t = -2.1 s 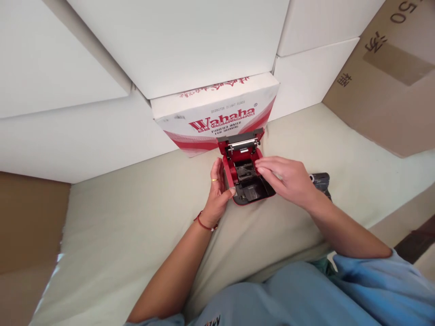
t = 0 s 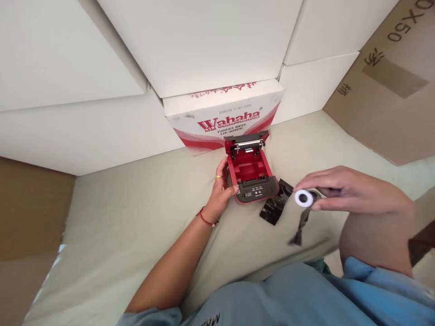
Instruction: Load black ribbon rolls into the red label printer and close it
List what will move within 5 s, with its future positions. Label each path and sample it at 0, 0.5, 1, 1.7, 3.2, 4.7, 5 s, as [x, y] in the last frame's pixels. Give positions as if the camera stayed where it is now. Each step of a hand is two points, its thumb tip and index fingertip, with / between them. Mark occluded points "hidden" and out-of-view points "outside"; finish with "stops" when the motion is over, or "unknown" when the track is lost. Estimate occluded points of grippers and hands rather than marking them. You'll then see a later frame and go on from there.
black ribbon roll: [304, 205] [250, 175] [247, 178] [252, 174] [254, 195] [254, 195] [250, 186]
left hand: [238, 187]/[227, 157] [239, 187]/[228, 157] [239, 187]/[228, 157] [256, 205]/[269, 197] [236, 186]/[234, 171] [238, 190]/[217, 156] [237, 186]/[221, 157]
right hand: [309, 207]/[297, 195] [249, 164]/[243, 161] [247, 177]/[239, 171] [275, 200]/[263, 193] [264, 187]/[260, 172] [300, 177]/[284, 175] [249, 173]/[249, 179]

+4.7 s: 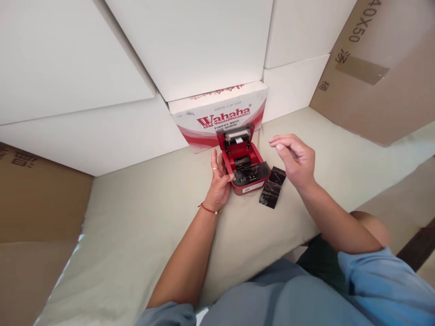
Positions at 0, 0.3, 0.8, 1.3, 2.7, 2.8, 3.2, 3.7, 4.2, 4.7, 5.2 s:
black ribbon roll: [274, 185] [274, 185] [274, 185] [274, 185] [241, 167] [241, 167] [243, 164] [244, 169] [245, 175] stops
black ribbon roll: [245, 168] [244, 169] [249, 162] [300, 176] [299, 170] stops
left hand: [235, 174]/[215, 148] [234, 172]/[219, 149] [233, 171]/[224, 150] [233, 171]/[225, 150] [233, 169]/[225, 150] [233, 169]/[225, 150] [247, 176]/[224, 149] unknown
right hand: [279, 144]/[270, 150] [243, 159]/[244, 165] [250, 160]/[247, 155] [287, 159]/[284, 156] [251, 182]/[241, 175] [253, 186]/[242, 178] [255, 183]/[246, 172] [250, 120]/[245, 127] [251, 171]/[249, 158] [252, 172]/[247, 160] [253, 186]/[245, 183]

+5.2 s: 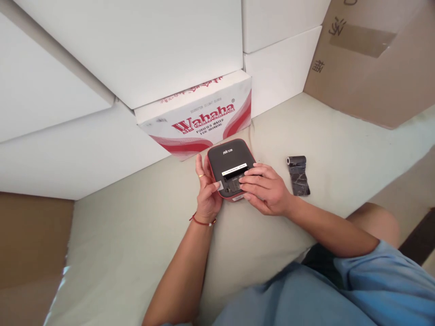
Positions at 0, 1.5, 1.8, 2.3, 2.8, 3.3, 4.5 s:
black ribbon roll: [234, 184] [277, 185] [274, 231] stops
black ribbon roll: [298, 172] [298, 172] [298, 172] [295, 176] [246, 192] [232, 174] [232, 172]
left hand: [220, 182]/[199, 153] [222, 180]/[211, 156] [222, 181]/[211, 156] [222, 179]/[211, 155] [222, 178]/[212, 155] [223, 177]/[213, 155] [242, 192]/[251, 187]
right hand: [244, 196]/[235, 192] [270, 168]/[275, 161] [283, 168]/[282, 168] [296, 164]/[288, 158] [253, 167]/[243, 164] [233, 160]/[226, 157] [223, 114]/[226, 118]

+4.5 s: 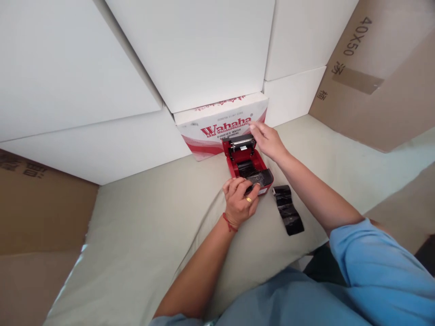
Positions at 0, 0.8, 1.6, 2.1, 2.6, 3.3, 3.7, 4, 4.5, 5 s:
black ribbon roll: [287, 206] [287, 206] [287, 206] [287, 206] [287, 206] [283, 207] [283, 193] [251, 172] [246, 174] [247, 170]
black ribbon roll: [248, 171] [248, 182] [248, 182] [248, 177] [267, 169] [307, 177] stops
left hand: [253, 191]/[262, 186] [237, 183]/[237, 168] [235, 179]/[215, 156] [236, 180]/[222, 156] [236, 179]/[226, 157] [237, 180]/[227, 157] [237, 179]/[227, 157] [237, 179]/[228, 157] [237, 178]/[228, 157] [247, 189]/[248, 178]
right hand: [248, 124]/[244, 128] [252, 176]/[249, 167] [263, 197]/[251, 190] [246, 163]/[245, 169] [271, 160]/[267, 156] [283, 193]/[277, 189] [286, 188]/[277, 184] [253, 162]/[247, 158] [245, 165]/[238, 163] [258, 196]/[247, 188]

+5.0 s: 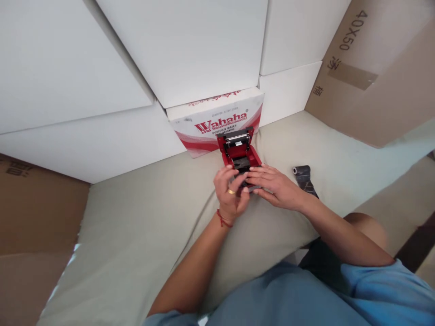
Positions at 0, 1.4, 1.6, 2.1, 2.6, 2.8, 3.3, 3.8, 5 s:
red and black label printer: [240, 158] [243, 167] [242, 167] [240, 161] stops
black ribbon roll: [242, 167] [245, 178] [245, 178] [245, 178] [247, 174] [247, 174] [245, 168] [279, 179] [277, 193]
black ribbon roll: [304, 178] [304, 178] [304, 178] [304, 178] [304, 178] [304, 178] [304, 178] [304, 178] [251, 173]
left hand: [243, 186]/[243, 174] [229, 174]/[226, 162] [230, 174]/[213, 154] [232, 176]/[211, 154] [233, 175]/[222, 154] stops
right hand: [253, 192]/[243, 185] [254, 165]/[245, 160] [255, 173]/[245, 171] [254, 184]/[247, 189] [241, 157]/[240, 159] [242, 158]/[240, 159] [244, 164]/[241, 157] [279, 164]/[279, 163] [252, 165]/[244, 162]

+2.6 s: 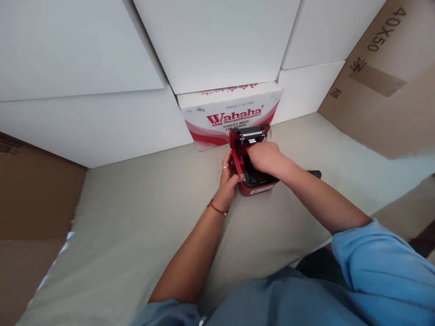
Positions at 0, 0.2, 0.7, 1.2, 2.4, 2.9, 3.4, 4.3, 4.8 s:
black ribbon roll: [255, 173] [255, 173] [254, 167] [288, 182] [293, 198] stops
black ribbon roll: [315, 175] [315, 175] [315, 175] [315, 175] [261, 173] [252, 165] [253, 167] [255, 172] [253, 179]
left hand: [243, 174]/[231, 150] [243, 173]/[232, 150] [243, 172]/[233, 150] [242, 173]/[232, 151] [242, 173]/[233, 150] [241, 173]/[233, 150] [249, 179]/[246, 165] [265, 189]/[274, 184] [241, 175]/[245, 160]
right hand: [252, 155]/[250, 157] [252, 156]/[249, 156] [254, 163]/[251, 155] [291, 166]/[290, 165] [265, 165]/[255, 161] [252, 158]/[244, 152] [269, 184]/[259, 182] [271, 141]/[258, 152] [266, 176]/[261, 166]

